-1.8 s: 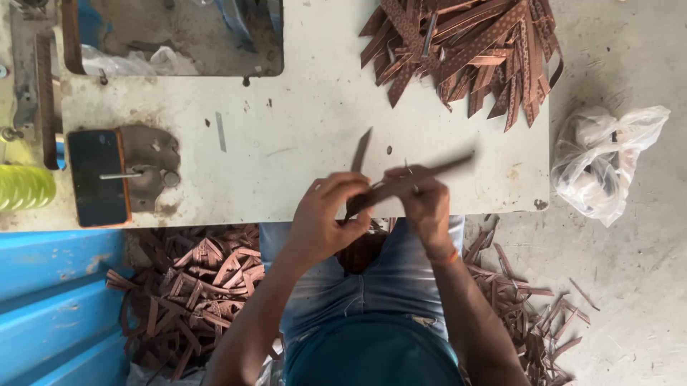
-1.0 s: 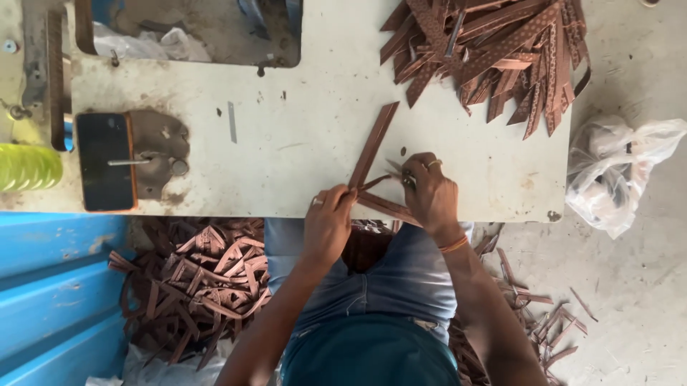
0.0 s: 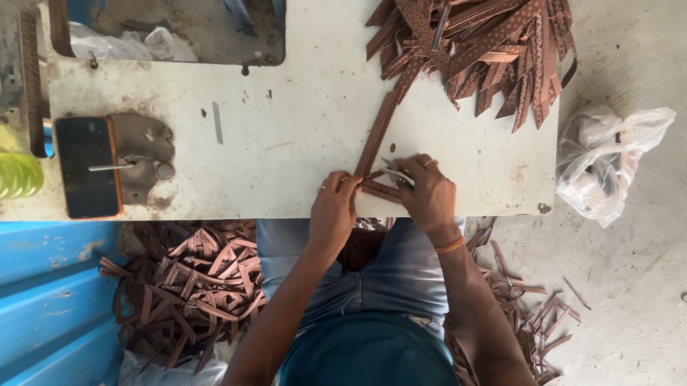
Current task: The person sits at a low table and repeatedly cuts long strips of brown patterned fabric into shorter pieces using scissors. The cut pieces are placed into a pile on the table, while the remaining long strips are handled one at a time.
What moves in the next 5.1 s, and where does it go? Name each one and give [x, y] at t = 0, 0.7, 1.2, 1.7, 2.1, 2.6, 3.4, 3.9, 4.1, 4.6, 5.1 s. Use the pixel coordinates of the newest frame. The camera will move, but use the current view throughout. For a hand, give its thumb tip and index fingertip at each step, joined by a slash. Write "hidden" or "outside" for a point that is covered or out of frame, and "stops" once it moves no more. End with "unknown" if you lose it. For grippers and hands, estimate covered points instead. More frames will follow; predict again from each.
small metal thread snips: [399, 175] [381, 186] [399, 189] [382, 188] [377, 188] [384, 187] [382, 186] [378, 187] [398, 182] [396, 182] [379, 189]
thin short brown strip: [375, 175] [361, 185] [352, 193] [356, 200] [358, 201] [351, 196] [353, 197] [365, 203] [351, 193] stops
right hand: [401, 178]/[397, 163] [375, 186]/[377, 180] [390, 189]/[396, 168] [387, 191]/[383, 180] [386, 188]/[380, 183] [388, 193]/[385, 179] [388, 191]/[386, 179] [386, 182]/[381, 182] [394, 184]/[395, 174] [386, 187]/[396, 173] [384, 190]/[383, 183]

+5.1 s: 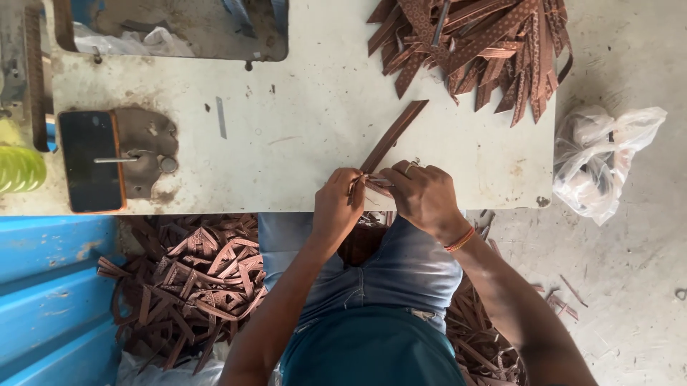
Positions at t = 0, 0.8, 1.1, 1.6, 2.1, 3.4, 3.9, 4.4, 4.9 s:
small metal thread snips: [380, 182] [381, 180] [378, 180] [379, 178] [394, 178] [377, 178] [372, 177] stops
right hand: [385, 183]/[384, 176] [378, 182]/[381, 177] [376, 182]/[379, 177] [381, 179]/[381, 173] [383, 180]/[395, 159] [381, 180]/[383, 173] [371, 178]/[373, 176] [374, 180]/[381, 183] [371, 182]/[373, 176]

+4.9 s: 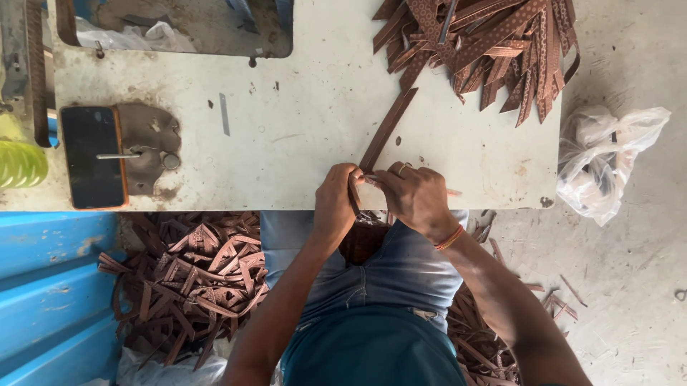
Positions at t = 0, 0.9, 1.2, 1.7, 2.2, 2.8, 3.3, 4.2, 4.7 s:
small metal thread snips: [372, 179] [382, 179] [373, 177] [385, 175] [390, 183] [320, 243] [440, 129] [497, 164] [395, 161]
brown V-shaped strap: [377, 146] [376, 143] [377, 144] [377, 147] [377, 150] [262, 261] [192, 261] stops
brown V-shaped strap: hidden hidden hidden hidden hidden hidden [427, 99] [362, 138] [360, 135]
thin short brown strip: [353, 195] [349, 194] [352, 195] [345, 192] [328, 190] hidden hidden hidden hidden
thin short brown strip: hidden hidden hidden hidden hidden hidden hidden [389, 147] [375, 157]
left hand: [357, 177]/[356, 170] [353, 178]/[349, 171] [355, 177]/[350, 174] [348, 175]/[345, 171] [331, 170]/[334, 174] [358, 219]/[357, 219] [362, 219]/[362, 218] [345, 185]/[352, 166] [366, 176]/[360, 165]
right hand: [374, 181]/[376, 175] [380, 187]/[386, 172] [374, 181]/[375, 172] [384, 176]/[386, 170] [379, 187]/[391, 179] [322, 244]/[311, 213] [418, 132]/[426, 127] [478, 159]/[476, 152] [399, 166]/[399, 153]

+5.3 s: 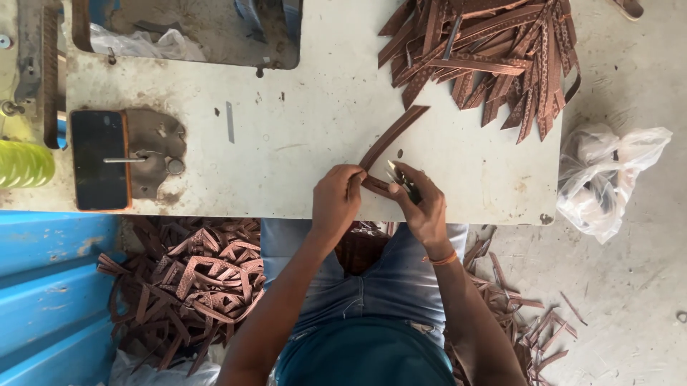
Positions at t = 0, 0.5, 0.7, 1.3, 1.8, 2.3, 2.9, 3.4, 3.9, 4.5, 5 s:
small metal thread snips: [403, 181] [381, 184] [378, 181] [380, 184] [374, 179] [390, 186] [387, 189] [378, 182] stops
thin short brown strip: [350, 187] [351, 186] [351, 187] [350, 188] [356, 191] [351, 190] [361, 195] [360, 193] [363, 197] [356, 191] [354, 191]
right hand: [390, 183]/[396, 165] [377, 187]/[381, 176] [377, 186]/[380, 177] [379, 188]/[381, 179] [373, 182]/[379, 175] [378, 189]/[391, 180] [387, 198]/[390, 181] [387, 187]/[386, 182] [390, 182]/[386, 175] [382, 186]/[384, 177] [383, 186]/[386, 178]

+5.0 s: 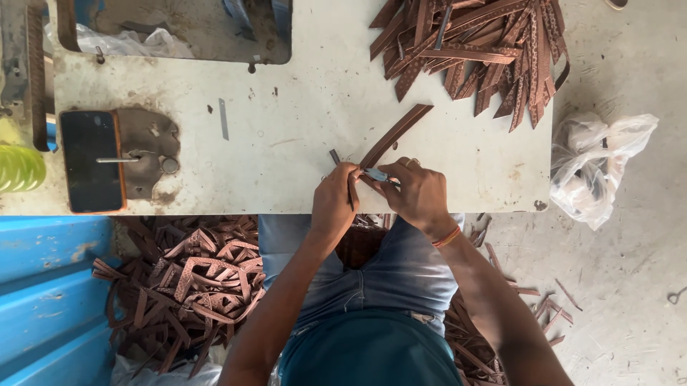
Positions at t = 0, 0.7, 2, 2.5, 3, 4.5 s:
small metal thread snips: [378, 175] [377, 176] [360, 181] [385, 195] [417, 198] [458, 182]
brown V-shaped strap: [380, 147] [377, 147] [360, 149] [358, 158] [393, 164] hidden
thin short brown strip: [351, 187] [348, 183] [336, 193] [301, 186] [293, 222] hidden
left hand: [356, 172]/[355, 169] [351, 168]/[349, 168] [338, 180]/[333, 178] [312, 177]/[319, 178] [303, 230]/[307, 236] [342, 179]/[356, 145]
right hand: [380, 180]/[382, 172] [378, 181]/[380, 173] [362, 183]/[359, 175] [381, 196]/[381, 185] [405, 194]/[404, 192] [437, 185]/[436, 180]

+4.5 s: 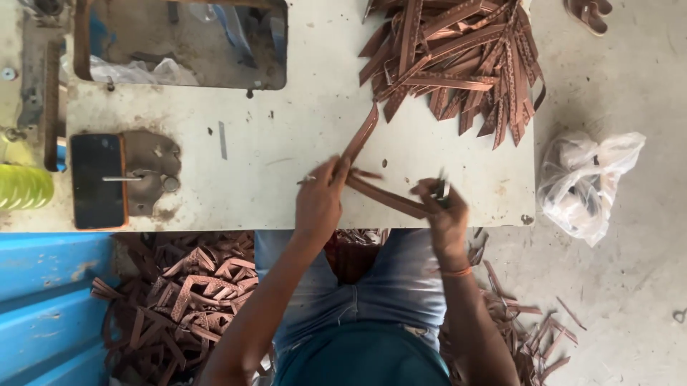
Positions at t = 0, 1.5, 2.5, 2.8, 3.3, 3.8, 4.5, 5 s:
small metal thread snips: [442, 189] [362, 195] [364, 191] [363, 191] [365, 191] [377, 190] [364, 193] [374, 193]
thin short brown strip: [367, 174] [333, 200] [330, 199] [331, 199] [322, 193] [322, 192] [331, 202] [319, 197]
left hand: [333, 190]/[344, 157] [345, 189]/[345, 190] [346, 190]/[342, 189] [346, 192]/[342, 191] [344, 187]/[339, 186] [341, 190]/[338, 188] [345, 198]/[341, 193] [340, 190]/[333, 188]
right hand: [423, 192]/[422, 188] [365, 200]/[367, 188] [365, 195]/[367, 184] [367, 195]/[368, 186] [367, 195]/[369, 195] [369, 197]/[379, 178] [369, 197]/[365, 188] [368, 200]/[375, 186]

